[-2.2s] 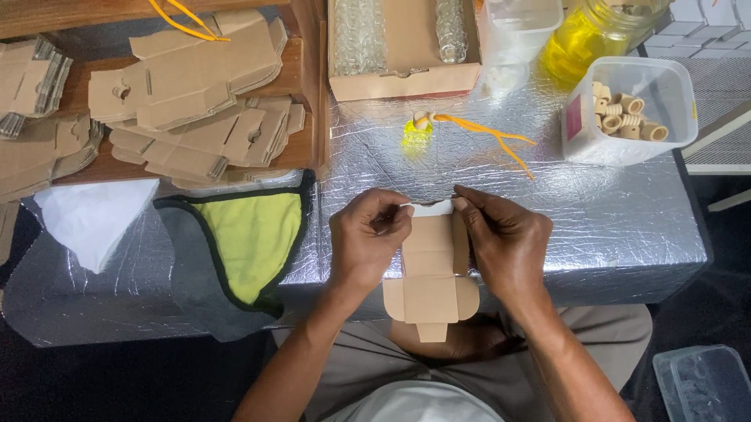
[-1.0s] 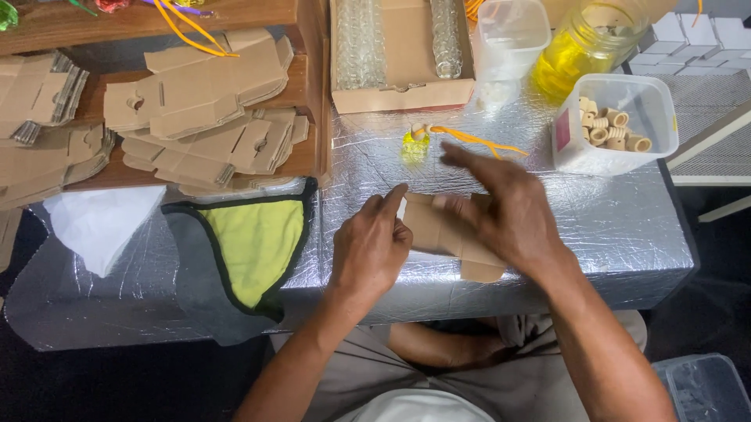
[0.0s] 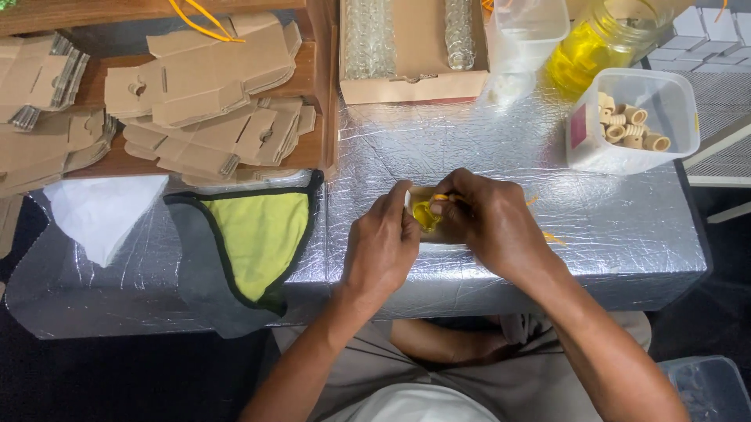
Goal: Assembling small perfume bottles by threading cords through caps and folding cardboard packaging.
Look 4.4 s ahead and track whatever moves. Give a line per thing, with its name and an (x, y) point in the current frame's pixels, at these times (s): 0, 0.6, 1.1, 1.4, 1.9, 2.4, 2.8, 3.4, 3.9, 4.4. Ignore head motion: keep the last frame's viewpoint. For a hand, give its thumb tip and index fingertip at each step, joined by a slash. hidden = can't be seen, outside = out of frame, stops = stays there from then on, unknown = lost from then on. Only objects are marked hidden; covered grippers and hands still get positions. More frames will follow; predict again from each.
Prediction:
small folding cardboard box, white outside: (444, 219) (446, 219) (456, 222) (443, 221) (444, 219) (446, 222) (446, 224) (459, 225) (453, 223) (450, 223)
small yellow perfume bottle with orange cord: (426, 213) (427, 223) (427, 222) (425, 226) (425, 221) (430, 230) (437, 227) (444, 227) (439, 228) (436, 226)
left hand: (403, 216)/(407, 183) (411, 213)/(411, 181) (414, 212)/(412, 182) (413, 208)/(413, 181) (413, 207)/(418, 182) (420, 224)/(422, 185) (420, 234)/(421, 191) (426, 234)/(421, 187) (430, 232)/(423, 187) (433, 233)/(430, 189)
right hand: (442, 206)/(438, 195) (434, 205)/(419, 192) (486, 218)/(477, 207) (442, 222)/(422, 219) (425, 227)/(416, 226) (433, 228)/(421, 227) (443, 225)/(429, 222) (472, 195)/(466, 196) (443, 225)/(435, 215) (445, 209)/(437, 195)

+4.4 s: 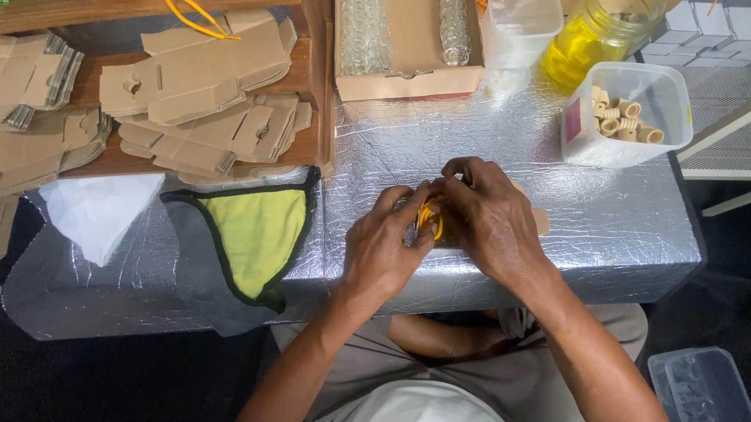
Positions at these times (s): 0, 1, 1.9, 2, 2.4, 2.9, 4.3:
small folding cardboard box, white outside: (446, 218) (449, 220) (469, 213) stops
left hand: (429, 228)/(426, 184) (430, 230)/(425, 183) (435, 232)/(433, 184) (434, 231)/(433, 185) (434, 226)/(430, 188) (450, 251)/(431, 185) (442, 245)/(435, 200)
right hand: (441, 204)/(433, 190) (443, 212)/(440, 206) (467, 237)/(474, 228) (466, 234)/(474, 212) (464, 227)/(470, 183) (460, 230)/(458, 224) (459, 233)/(511, 165)

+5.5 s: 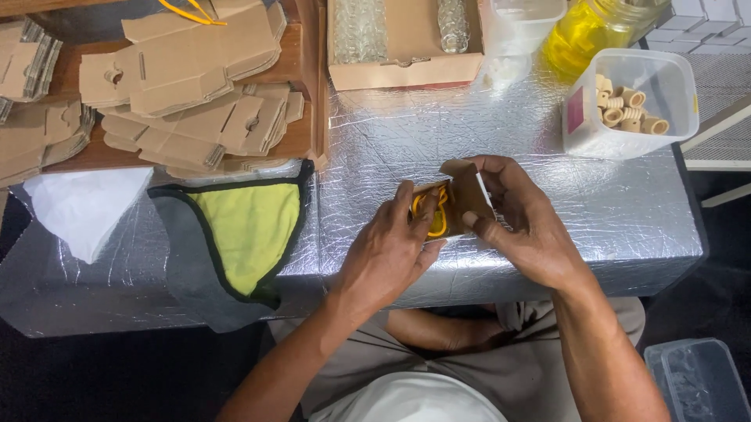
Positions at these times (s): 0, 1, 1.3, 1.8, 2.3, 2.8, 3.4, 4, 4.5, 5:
small folding cardboard box, white outside: (453, 204) (446, 202) (446, 203) (446, 203) (442, 205) (443, 205) (446, 204) (447, 202) (443, 205) (438, 209)
left hand: (439, 238)/(433, 195) (443, 243)/(432, 192) (441, 245)/(432, 193) (442, 245)/(431, 194) (444, 241)/(431, 194) (439, 244)/(432, 198) (442, 244)/(431, 195) (442, 244)/(431, 196) (442, 244)/(432, 196) (438, 246)/(430, 210)
right hand: (458, 217)/(457, 158) (455, 236)/(445, 159) (451, 236)/(445, 164) (450, 234)/(446, 164) (446, 236)/(444, 167) (445, 241)/(443, 173) (450, 243)/(444, 175) (450, 241)/(446, 173) (446, 246)/(444, 171) (439, 254)/(430, 177)

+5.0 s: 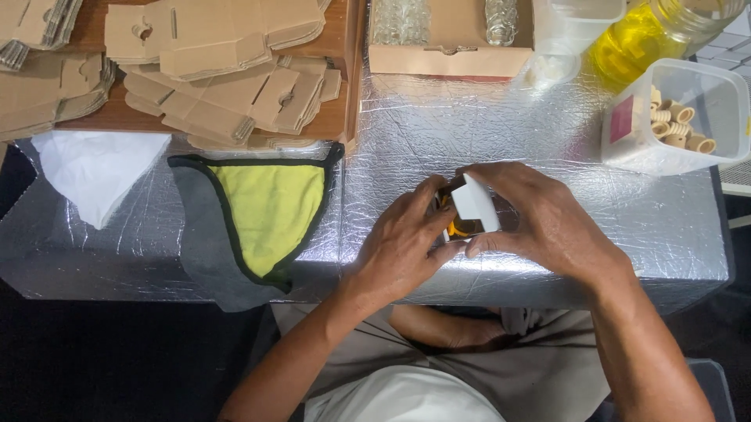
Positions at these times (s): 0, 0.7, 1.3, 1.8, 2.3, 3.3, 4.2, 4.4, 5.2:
small folding cardboard box, white outside: (468, 207) (478, 192) (510, 117) (502, 114) (502, 117) (497, 121) (490, 131) (491, 136) (496, 132)
small yellow perfume bottle with orange cord: (456, 224) (469, 207) (495, 125) (496, 129) (501, 133) hidden hidden hidden hidden
left hand: (462, 244)/(457, 207) (473, 232)/(451, 160) (498, 147)/(495, 86) (487, 161)/(490, 96) (491, 157)/(493, 88) (489, 126)/(492, 96) (481, 121)/(478, 110) (480, 125)/(477, 129) (472, 126)/(480, 125)
right hand: (467, 254)/(465, 173) (477, 234)/(483, 145) (505, 152)/(496, 79) (498, 141)/(498, 89) (502, 148)/(496, 102) (471, 164)/(503, 78) (481, 159)/(496, 71) (486, 152)/(505, 74) (509, 125)/(506, 72)

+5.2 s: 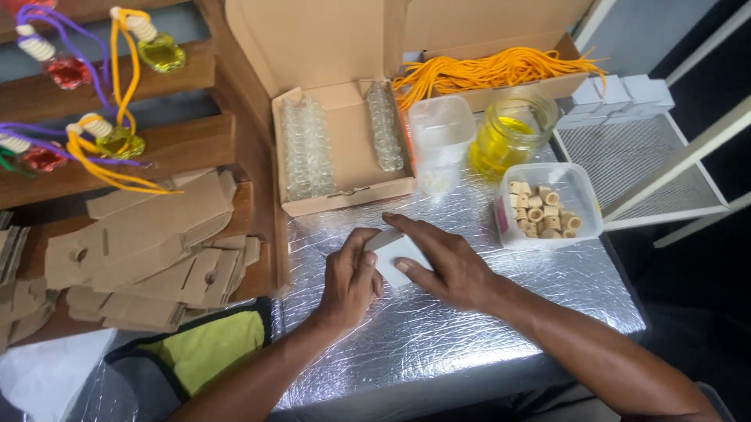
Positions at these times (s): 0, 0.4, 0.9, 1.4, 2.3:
small folding cardboard box, white outside: (397, 256) (424, 257) (589, 235) outside (686, 94)
left hand: (379, 251)/(390, 243) (393, 267)/(404, 258) (410, 300)/(440, 282) (646, 151)/(688, 130) (646, 94)/(645, 96)
right hand: (398, 257)/(385, 215) (445, 263)/(429, 222) (611, 253)/(622, 193) outside (702, 97)/(698, 95)

